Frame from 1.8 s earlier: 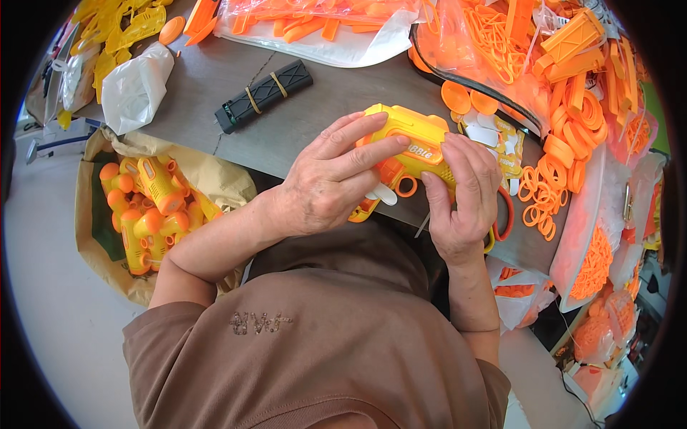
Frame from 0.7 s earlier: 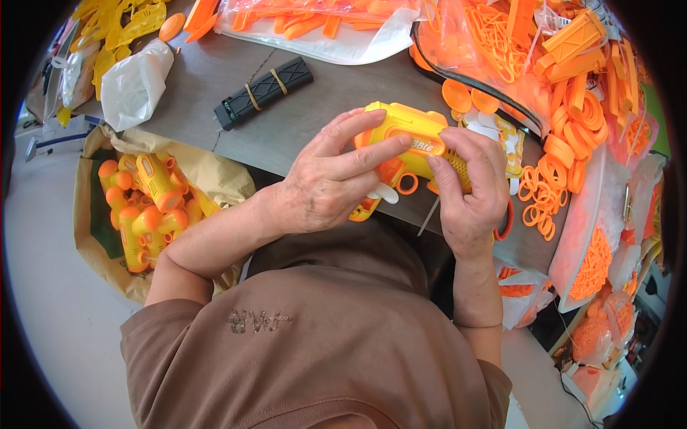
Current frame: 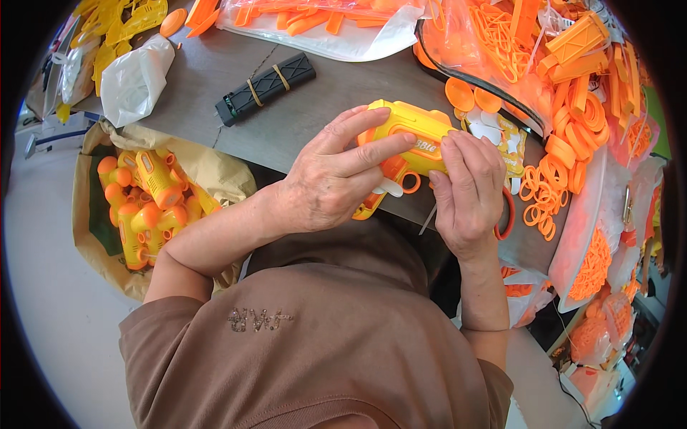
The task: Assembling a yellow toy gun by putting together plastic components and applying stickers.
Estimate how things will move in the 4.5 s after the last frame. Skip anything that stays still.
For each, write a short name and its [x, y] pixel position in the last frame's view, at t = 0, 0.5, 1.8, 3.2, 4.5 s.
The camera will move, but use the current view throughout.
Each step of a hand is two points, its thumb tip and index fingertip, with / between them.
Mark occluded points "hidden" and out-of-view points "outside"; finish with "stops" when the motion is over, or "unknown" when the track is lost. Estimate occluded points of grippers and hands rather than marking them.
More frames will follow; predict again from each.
orange oval side plate: hidden hidden hidden [428, 134] [438, 144]
sticker strip with white backing: [390, 188] [381, 188] [307, 157] [391, 188] [364, 163]
left hand: [373, 183]/[376, 166] [363, 177]/[369, 169] [326, 158]/[325, 150] [380, 173]/[378, 164] [390, 182]/[388, 174]
right hand: [435, 172]/[446, 141] [427, 181]/[455, 142] [437, 10]/[447, 6] [441, 126]/[447, 122] [409, 205]/[422, 206]

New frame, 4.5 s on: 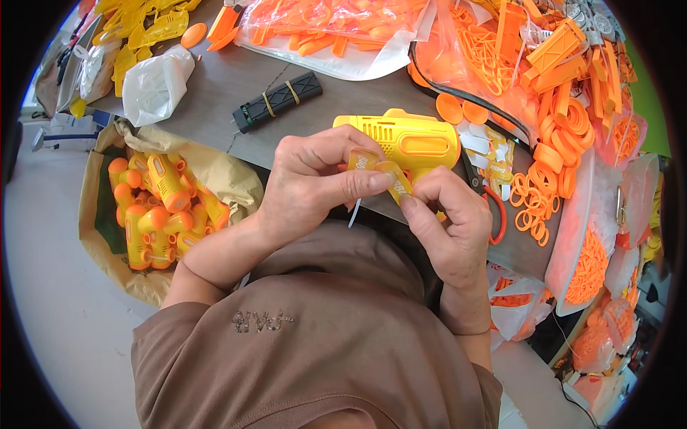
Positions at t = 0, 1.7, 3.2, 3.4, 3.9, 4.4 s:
Bubble logo sticker: [397, 183] [429, 147] stops
sticker strip with white backing: [363, 163] [374, 193] [377, 196] stops
left hand: [385, 179]/[383, 173] [364, 182]/[363, 174] [365, 184]/[371, 176] stops
right hand: [402, 203]/[414, 203] [443, 157]/[450, 119] [445, 168]/[458, 132] [446, 165]/[461, 127] [439, 163]/[446, 142] [443, 164]/[447, 141]

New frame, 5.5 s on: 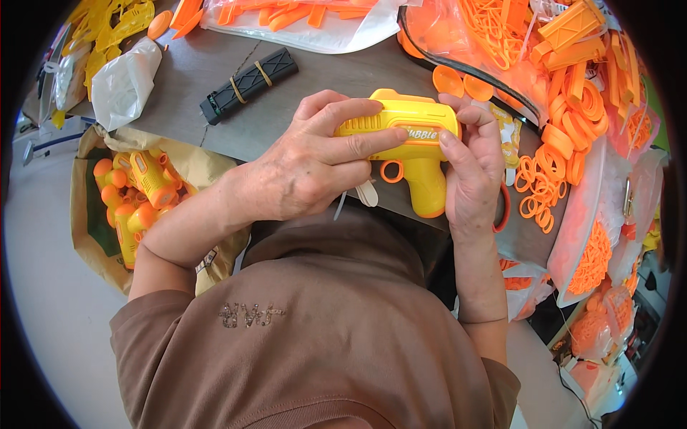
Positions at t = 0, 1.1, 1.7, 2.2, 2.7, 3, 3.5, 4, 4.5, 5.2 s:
yellow toy bubble gun: [404, 136] [422, 173] [458, 184] [380, 209] [363, 220] [347, 229] [223, 238] [136, 233] [148, 264] [70, 236]
orange oval side plate: [421, 134] [442, 189] [490, 231] hidden hidden hidden hidden hidden hidden hidden
Bubble logo sticker: [422, 134] [441, 188] [490, 230] hidden hidden hidden hidden hidden hidden hidden
sticker strip with white backing: [366, 193] [355, 127] [429, 119] stops
left hand: [356, 174]/[352, 167] [378, 154]/[376, 147] [423, 136]/[423, 65] [357, 230]/[393, 191] [331, 210]/[348, 190] [327, 227]/[357, 187] [226, 263]/[216, 198] [157, 236]/[149, 202] [176, 254]/[168, 229] [92, 198]/[86, 196]
right hand: [446, 135]/[457, 110] [466, 196]/[484, 157] [507, 244]/[558, 192] [378, 257]/[449, 218] [385, 268]/[393, 283] [354, 273]/[353, 271] [290, 272]/[265, 219] [395, 227]/[399, 197] [413, 212]/[406, 187] [381, 207]/[370, 185]

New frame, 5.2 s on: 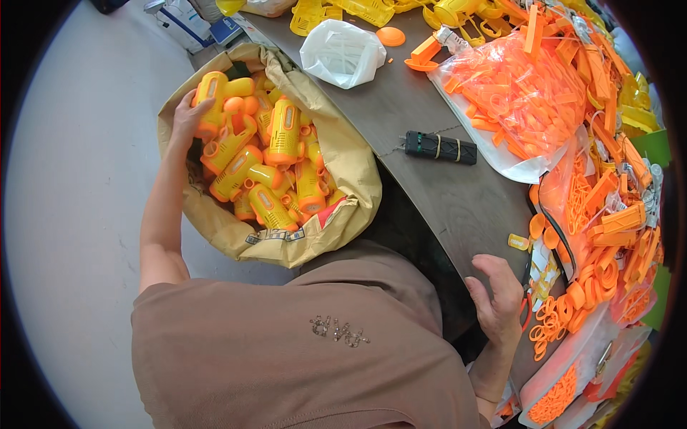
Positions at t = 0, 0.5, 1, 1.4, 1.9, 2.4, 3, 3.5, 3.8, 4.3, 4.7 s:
yellow toy bubble gun: [213, 102] [249, 83] [258, 100] [258, 100] [258, 100] [258, 100] hidden hidden hidden hidden hidden
tan sack of toy guns: [268, 159] [268, 159] [269, 160] [255, 176] [278, 171] [265, 150] [275, 140] [314, 88] stops
left hand: [211, 96]/[202, 89] [258, 74]/[241, 78] [266, 79]/[271, 74] [236, 93]/[231, 91] [260, 84]/[278, 66] [234, 23]/[234, 24] [263, 37]/[269, 9] unknown
right hand: [471, 281]/[478, 263] [458, 274]/[465, 255] unknown

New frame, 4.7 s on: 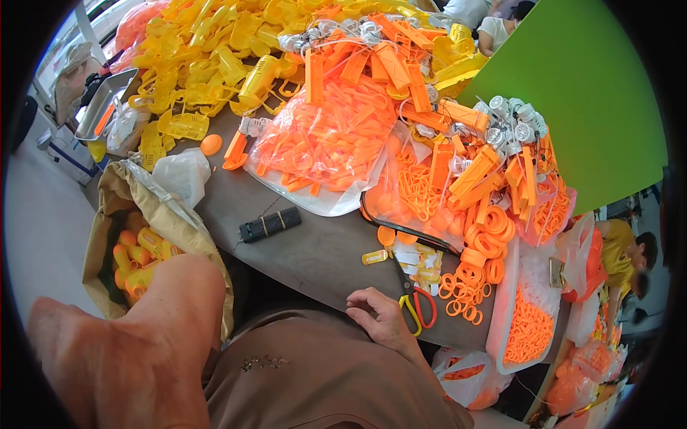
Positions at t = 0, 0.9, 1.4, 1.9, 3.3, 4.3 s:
left hand: [215, 257]/[205, 233] [230, 45]/[213, 43] [232, 62]/[224, 56] [204, 40]/[204, 36] [346, 252]/[357, 227] [345, 178]/[349, 169]
right hand: [347, 312]/[351, 300] [352, 297]/[351, 293] [359, 296]/[357, 293] [361, 290]/[358, 289] [429, 210]/[433, 200] [433, 68]/[438, 54]

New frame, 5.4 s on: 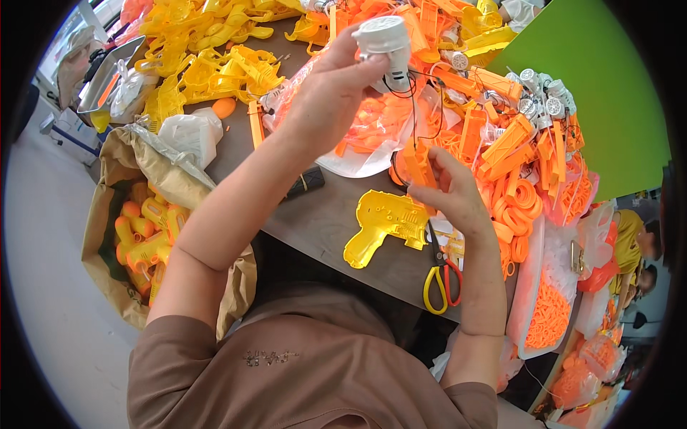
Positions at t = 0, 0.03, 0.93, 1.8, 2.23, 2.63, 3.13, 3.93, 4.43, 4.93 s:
yellow gun shell half: [385, 221] [385, 221] [385, 221] [385, 221] [380, 234] [386, 238] [385, 240] [381, 240] [379, 237] [376, 236]
white motor wired to orange battery box: [386, 50] [391, 47] [406, 36] [420, 215] [419, 205] [435, 203] [428, 208] [427, 213] [425, 214] [423, 220]
left hand: [381, 52]/[391, 37] [382, 40]/[391, 23] [415, 17]/[422, 26] [411, 215]/[420, 201] [408, 213]/[415, 199] [424, 210]/[427, 201] [419, 215]/[422, 203] [417, 219]/[419, 202] [410, 220]/[416, 200] [406, 225]/[414, 204]
right hand: [411, 195]/[413, 157] [410, 192]/[410, 154] [448, 44]/[437, 52] [418, 233]/[407, 226] [408, 228]/[409, 229] [412, 223]/[411, 223] [412, 228]/[413, 227] [408, 224]/[409, 216] [400, 246]/[409, 225] [433, 238]/[446, 220]

